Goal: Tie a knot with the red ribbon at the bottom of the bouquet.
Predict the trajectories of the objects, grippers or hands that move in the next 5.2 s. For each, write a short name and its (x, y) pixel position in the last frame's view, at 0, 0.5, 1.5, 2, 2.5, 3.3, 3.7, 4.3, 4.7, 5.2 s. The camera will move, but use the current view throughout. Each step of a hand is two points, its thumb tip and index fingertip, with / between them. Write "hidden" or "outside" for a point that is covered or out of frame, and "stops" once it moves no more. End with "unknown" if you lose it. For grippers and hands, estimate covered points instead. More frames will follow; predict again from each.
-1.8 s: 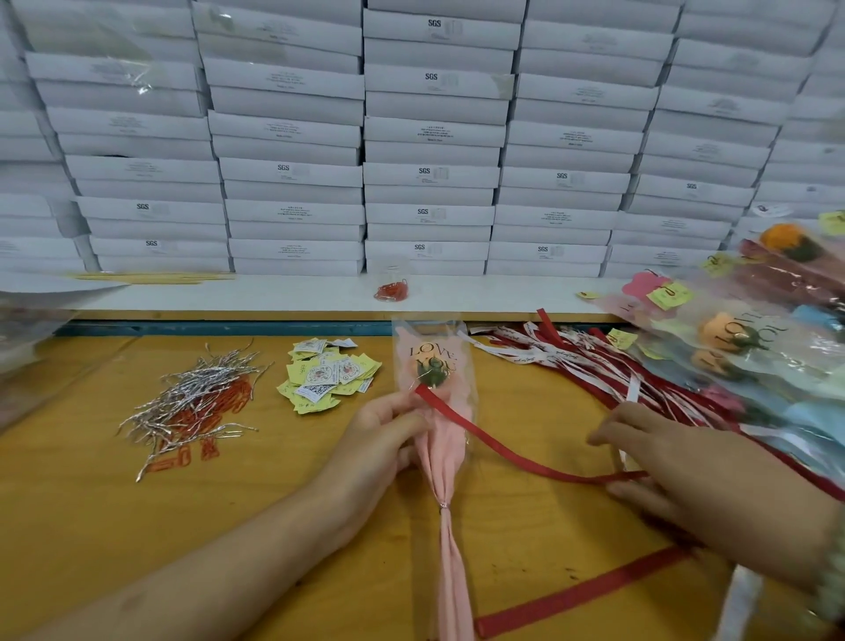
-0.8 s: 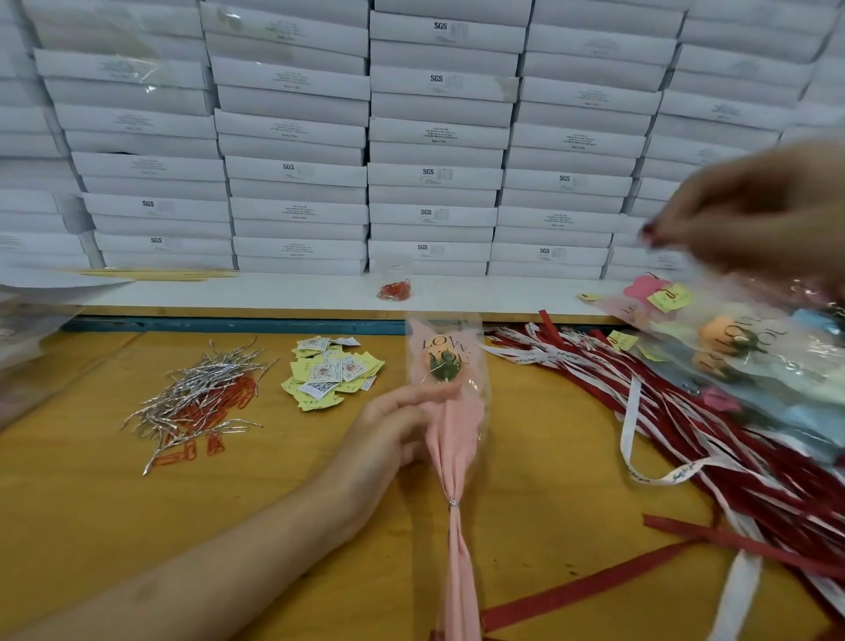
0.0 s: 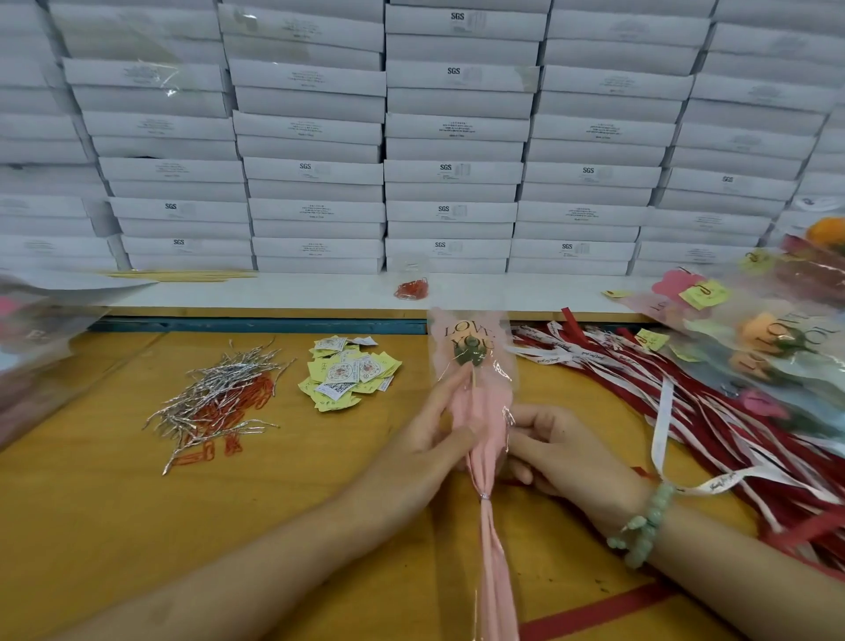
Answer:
pink wrapped flower bouquet: (483, 463) (486, 470) (486, 461) (463, 475) (467, 476) (483, 481) stops
red ribbon: (621, 473) (514, 476) (435, 456) (431, 461) (445, 501) (500, 443) (512, 445) (508, 444) (505, 444) (502, 493)
left hand: (485, 419)/(485, 350) (483, 428)/(489, 387) (430, 412)/(458, 430) (370, 292)/(419, 290) (401, 293)/(436, 276) (493, 475)/(502, 414) (483, 454)/(489, 449) (479, 448)/(505, 410) (484, 445)/(497, 432) (474, 439)/(493, 432)
right hand: (488, 432)/(470, 446) (482, 432)/(478, 442) (488, 431)/(481, 432) (483, 432)/(487, 455) (479, 456)/(482, 449) (515, 373)/(507, 391) (560, 329)/(542, 346) (557, 315)/(574, 306) (512, 371)/(487, 337) (502, 445)/(505, 434)

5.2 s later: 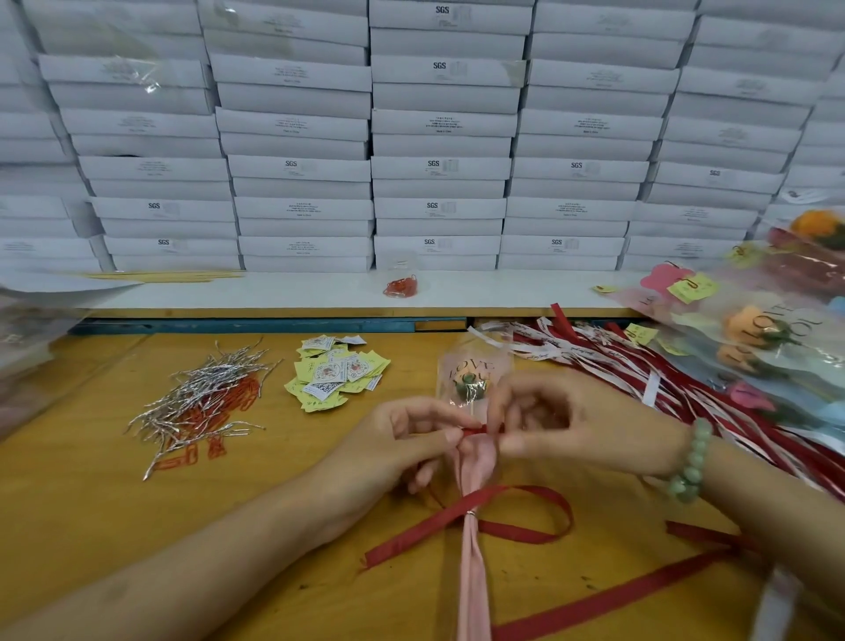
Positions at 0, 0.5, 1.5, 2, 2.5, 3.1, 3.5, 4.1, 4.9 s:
pink wrapped flower bouquet: (471, 481) (471, 481) (471, 481) (471, 481) (471, 481) (460, 476) (459, 471) (445, 479) (460, 473)
red ribbon: (488, 492) (479, 438) (464, 463) (464, 450) (463, 437) (470, 437) (472, 435) (469, 442) (469, 432)
left hand: (461, 438)/(479, 429) (479, 472)/(492, 436) (461, 435)/(465, 433) (464, 438)/(448, 433) (473, 452)/(458, 441) (472, 448)/(455, 438) (459, 438)/(447, 429) stops
right hand: (488, 443)/(491, 432) (489, 385)/(469, 380) (467, 472)/(471, 445) (468, 454)/(459, 426) (468, 445)/(457, 414) (469, 440)/(463, 421) (465, 459)/(466, 424) (473, 455)/(470, 445) (486, 438)/(481, 430)

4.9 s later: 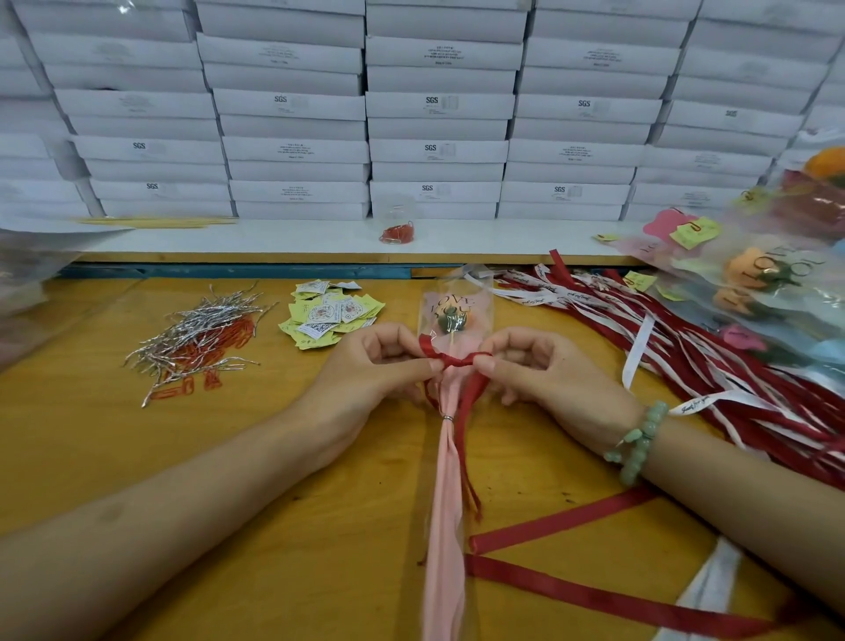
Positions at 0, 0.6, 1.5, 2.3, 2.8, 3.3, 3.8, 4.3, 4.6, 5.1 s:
pink wrapped flower bouquet: (449, 400) (449, 400) (459, 393) (453, 391) (461, 391) (461, 391) (461, 391) (461, 391) (461, 391) (479, 391)
red ribbon: (459, 362) (457, 367) (456, 360) (457, 366) (465, 361) (469, 364) (468, 384) (465, 388) (471, 378) (485, 406)
left hand: (448, 371)/(440, 364) (443, 373)/(429, 370) (434, 367)/(420, 363) (441, 369)/(423, 361) (449, 374)/(434, 367) (444, 378)/(435, 376) (445, 383)/(437, 379) (441, 382)/(454, 363) (445, 344)/(440, 351) (435, 355)/(431, 359)
right hand: (475, 367)/(472, 362) (483, 340)/(478, 350) (479, 358)/(478, 349) (462, 394)/(462, 379) (491, 348)/(474, 338) (494, 373)/(486, 361) (614, 263)/(583, 274) (497, 403)/(494, 395) (517, 378)/(526, 383) (587, 401)/(607, 399)

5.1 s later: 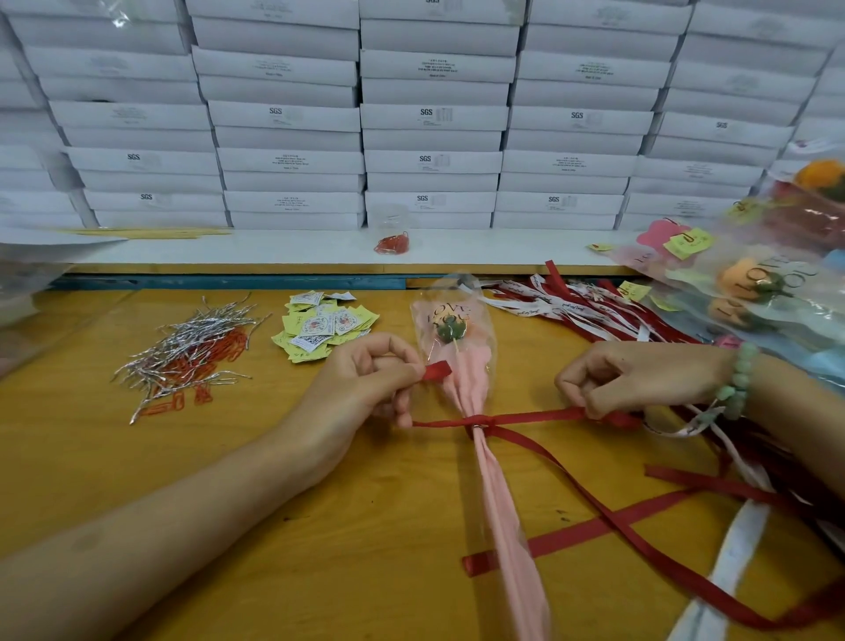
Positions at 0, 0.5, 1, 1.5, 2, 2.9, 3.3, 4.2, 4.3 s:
pink wrapped flower bouquet: (473, 406) (473, 404) (473, 404) (473, 404) (442, 416) (438, 417) (434, 413) (463, 410) (469, 411)
red ribbon: (479, 420) (481, 421) (479, 418) (471, 417) (450, 412) (448, 410) (439, 403) (462, 406) (466, 408)
left hand: (429, 369)/(425, 373) (409, 368)/(424, 357) (474, 427)/(443, 444) (458, 374)/(478, 368) (444, 391)/(463, 410) (458, 378)/(451, 423) (446, 385)/(441, 383) (463, 415)/(458, 402) (466, 416)/(461, 404)
right hand: (582, 415)/(602, 413) (524, 378)/(528, 377) (501, 417)/(503, 416) (498, 420)/(499, 418) (474, 370)/(472, 361) (458, 400)/(455, 385) (459, 389)/(468, 389) (460, 411)/(455, 387) (465, 411)/(456, 389)

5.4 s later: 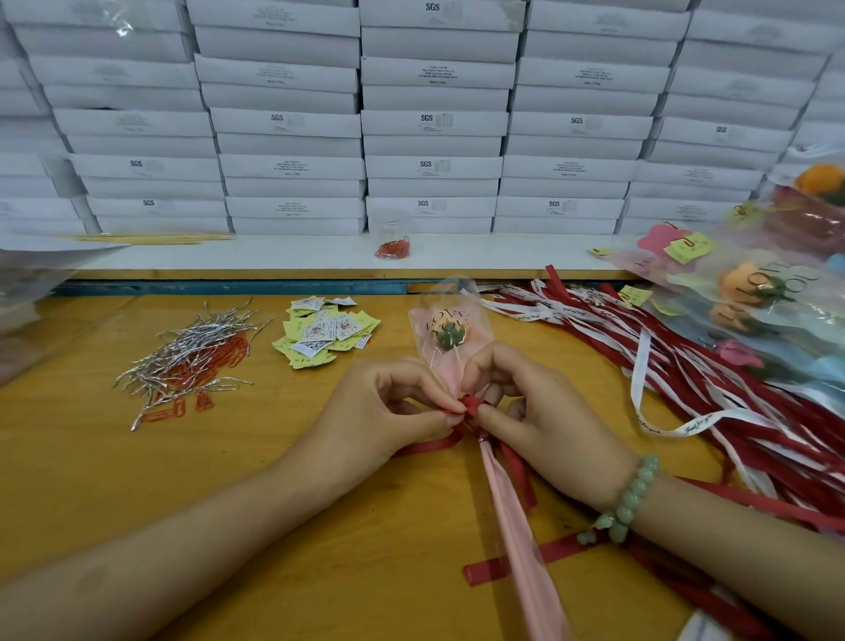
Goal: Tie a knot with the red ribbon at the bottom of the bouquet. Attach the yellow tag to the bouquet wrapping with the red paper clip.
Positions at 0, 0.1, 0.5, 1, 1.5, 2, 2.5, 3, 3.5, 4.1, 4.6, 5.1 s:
pink wrapped flower bouquet: (475, 419) (475, 419) (473, 417) (498, 405) (497, 412) (480, 438) (431, 469) (445, 477) (471, 499) (463, 492) stops
red ribbon: (470, 414) (470, 415) (471, 419) (498, 406) (497, 416) (466, 558) stops
yellow tag: hidden hidden hidden hidden hidden hidden hidden hidden (324, 331) (482, 397) (481, 392) (483, 381)
left hand: (460, 425)/(462, 416) (453, 423)/(462, 413) (450, 420)/(459, 404) (465, 445)/(458, 443) (482, 488)/(470, 465) (439, 368)/(448, 417) (327, 344)/(318, 340) (314, 336)/(307, 344) (345, 343)/(325, 351) (442, 428)/(469, 407) (240, 299)/(242, 308) (245, 352)/(245, 353)
right hand: (472, 410)/(459, 393) (466, 412)/(458, 398) (463, 399)/(466, 388) (507, 383)/(515, 376) (522, 354)/(512, 358) (493, 362)/(459, 401) (471, 417)/(430, 431) (472, 411)/(436, 436) (494, 395)/(450, 449) (483, 396)/(461, 380) (482, 392)/(471, 384) (486, 379)/(478, 373)

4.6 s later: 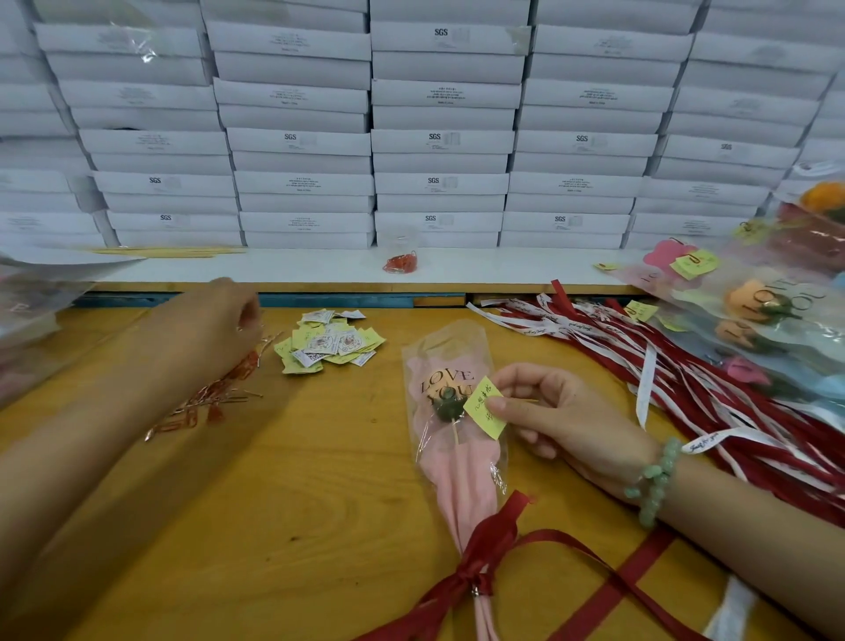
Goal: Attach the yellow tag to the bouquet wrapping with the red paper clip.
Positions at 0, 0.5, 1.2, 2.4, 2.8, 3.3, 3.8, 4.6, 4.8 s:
pink wrapped flower bouquet: (467, 506) (467, 506) (467, 506) (457, 502) (456, 516) (456, 521) stops
yellow tag: (486, 407) (488, 396) (505, 364) (435, 330) (431, 349) (436, 355) stops
red paper clip: hidden hidden (251, 352) (401, 323) (418, 327) (427, 337) (448, 317) (440, 330) (441, 327)
left hand: (253, 312)/(254, 322) (255, 364)/(256, 365) (226, 325)/(232, 330) (403, 328)/(405, 328) (423, 338)/(426, 334) (432, 346)/(434, 343) (433, 347)/(436, 334) stops
right hand: (487, 407)/(476, 399) (491, 395)/(483, 388) (505, 356)/(502, 355) (437, 322)/(434, 313) (428, 332)/(434, 331) (427, 321)/(425, 325) (456, 301)/(451, 310) (441, 317)/(442, 310) (439, 317)/(443, 309)

